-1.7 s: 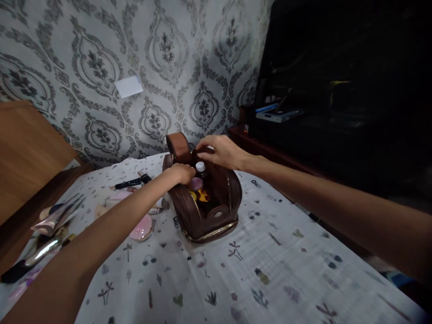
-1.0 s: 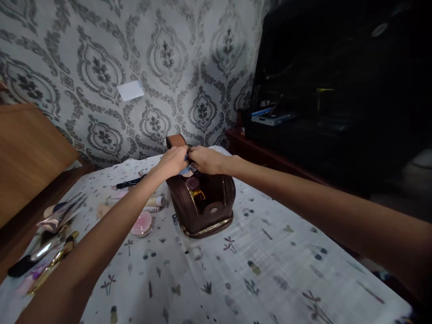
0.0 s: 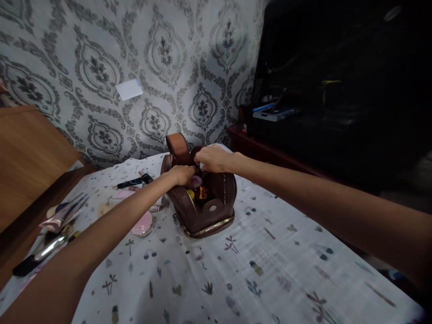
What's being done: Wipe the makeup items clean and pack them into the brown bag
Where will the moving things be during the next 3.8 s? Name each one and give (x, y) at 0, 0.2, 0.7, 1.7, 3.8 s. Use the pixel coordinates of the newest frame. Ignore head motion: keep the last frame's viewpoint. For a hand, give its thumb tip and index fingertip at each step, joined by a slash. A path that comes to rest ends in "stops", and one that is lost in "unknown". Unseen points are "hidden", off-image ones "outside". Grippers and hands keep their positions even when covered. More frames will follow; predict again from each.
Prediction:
peach-lidded makeup container: hidden hidden hidden (192, 170) (183, 173)
left hand: (193, 188)/(194, 174) (194, 187)/(196, 174) (192, 187)/(195, 178) (183, 186)/(184, 184) (138, 197)/(140, 198)
right hand: (203, 168)/(198, 165) (203, 168)/(199, 164) (202, 167)/(198, 165) (203, 167)/(198, 164) (196, 187)/(191, 191)

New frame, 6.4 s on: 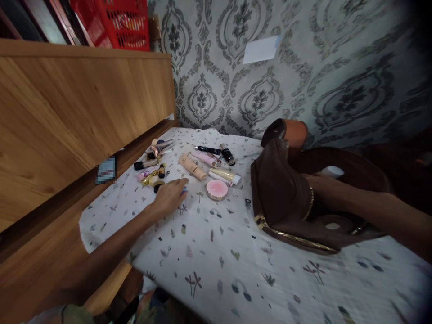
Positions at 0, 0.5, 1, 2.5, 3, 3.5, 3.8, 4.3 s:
blue cloth: (184, 191) (179, 199) (174, 209) (213, 215) (217, 217) (211, 213) (214, 215) (214, 217)
small jar with black lid: (159, 186) (161, 189) (186, 207) (226, 226) (224, 227) (223, 219) stops
left hand: (185, 191)/(187, 183) (160, 192)/(161, 186) (190, 205)/(188, 203) (216, 216)/(218, 212) (225, 212)/(221, 216) (218, 209)/(220, 211) (225, 236)/(230, 208) (224, 232)/(228, 211)

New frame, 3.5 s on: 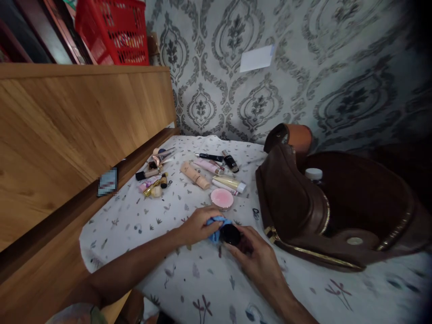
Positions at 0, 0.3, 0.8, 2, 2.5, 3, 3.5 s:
blue cloth: (217, 228) (220, 230) (220, 232) (224, 230) (228, 229) (223, 237) (214, 224)
small jar with black lid: (229, 234) (233, 233) (232, 235) (240, 232) (249, 227) (250, 230) (251, 234)
left hand: (224, 223)/(226, 225) (234, 254)/(237, 221) (232, 249)/(234, 224) (233, 234)/(241, 224) (234, 241)/(244, 242) (233, 236)/(234, 235) (222, 230)/(225, 219)
right hand: (226, 242)/(227, 229) (229, 238)/(232, 220) (233, 236)/(231, 219) (236, 238)/(238, 229) (258, 225)/(249, 239) (254, 232)/(247, 231) (243, 245)/(247, 231)

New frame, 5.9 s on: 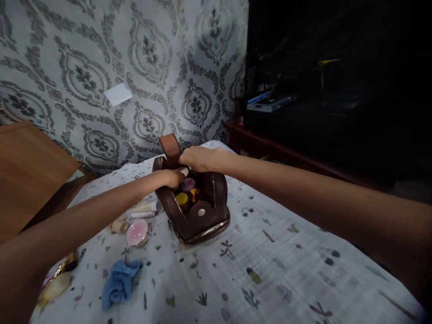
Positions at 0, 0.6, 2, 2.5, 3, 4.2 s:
left hand: (173, 191)/(181, 185) (174, 193)/(177, 189) (172, 195)/(179, 191) (173, 183)/(177, 185) (168, 171)/(178, 174) (178, 195)/(173, 201)
right hand: (189, 165)/(185, 167) (193, 166)/(188, 166) (192, 166)/(188, 167) (188, 165)/(188, 166) (190, 167)/(192, 174) (217, 227)/(207, 226)

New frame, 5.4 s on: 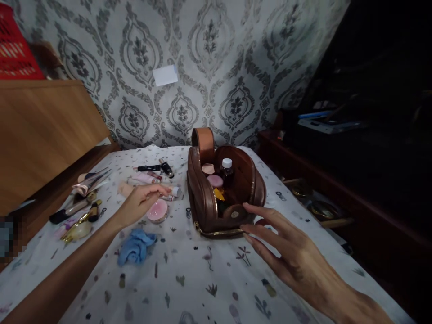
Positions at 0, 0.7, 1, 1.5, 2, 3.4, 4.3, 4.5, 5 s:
blue cloth: (136, 247) (136, 247) (136, 247) (136, 247) (136, 247) (136, 247) (131, 254) (135, 237) (155, 239)
black bottle with clear cap: (167, 169) (167, 169) (167, 169) (168, 170) (167, 172) (158, 236) (163, 241) (153, 249) (156, 248)
left hand: (161, 192)/(166, 198) (141, 208)/(150, 208) (151, 183)/(159, 180) (163, 171)/(171, 168) (159, 172)/(167, 168) (149, 232)/(165, 225) (133, 248)/(138, 247) (136, 229)/(143, 224) (155, 265)/(162, 236)
right hand: (253, 233)/(239, 230) (165, 248)/(159, 251) (164, 239)/(156, 241) (165, 241)/(158, 242) (166, 239)/(158, 241) (167, 235)/(163, 212) (174, 233)/(151, 223) (168, 239)/(154, 231) (160, 253)/(161, 247)

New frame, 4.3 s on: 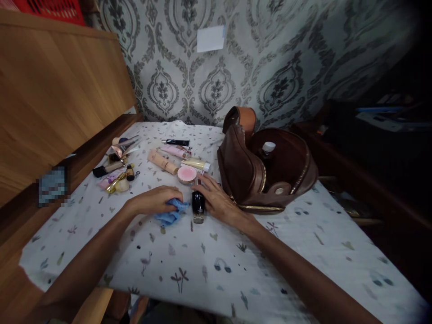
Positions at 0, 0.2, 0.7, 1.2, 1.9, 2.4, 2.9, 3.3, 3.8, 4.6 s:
blue cloth: (171, 212) (175, 199) (194, 204) (187, 199) (176, 199) (189, 197) (198, 207) (194, 206) (189, 205) (195, 208)
black bottle with clear cap: (198, 206) (190, 211) (196, 210) (197, 204) (191, 202) (196, 203) (203, 206) (194, 204) (197, 205) (203, 206)
left hand: (177, 207)/(181, 206) (180, 192)/(185, 189) (198, 222)/(202, 201) (197, 210)/(189, 196) (189, 211)/(181, 196) (192, 200)/(191, 196) (197, 208)/(200, 201) (186, 193)/(184, 193) (193, 202)/(192, 199) (197, 206)/(199, 198)
right hand: (210, 202)/(189, 190) (205, 205)/(192, 197) (199, 215)/(200, 210) (204, 207)/(204, 206) (204, 210)/(202, 204) (205, 207)/(201, 201) (204, 211)/(203, 206) (204, 207)/(203, 203) (207, 203)/(204, 205) (204, 206)/(207, 206)

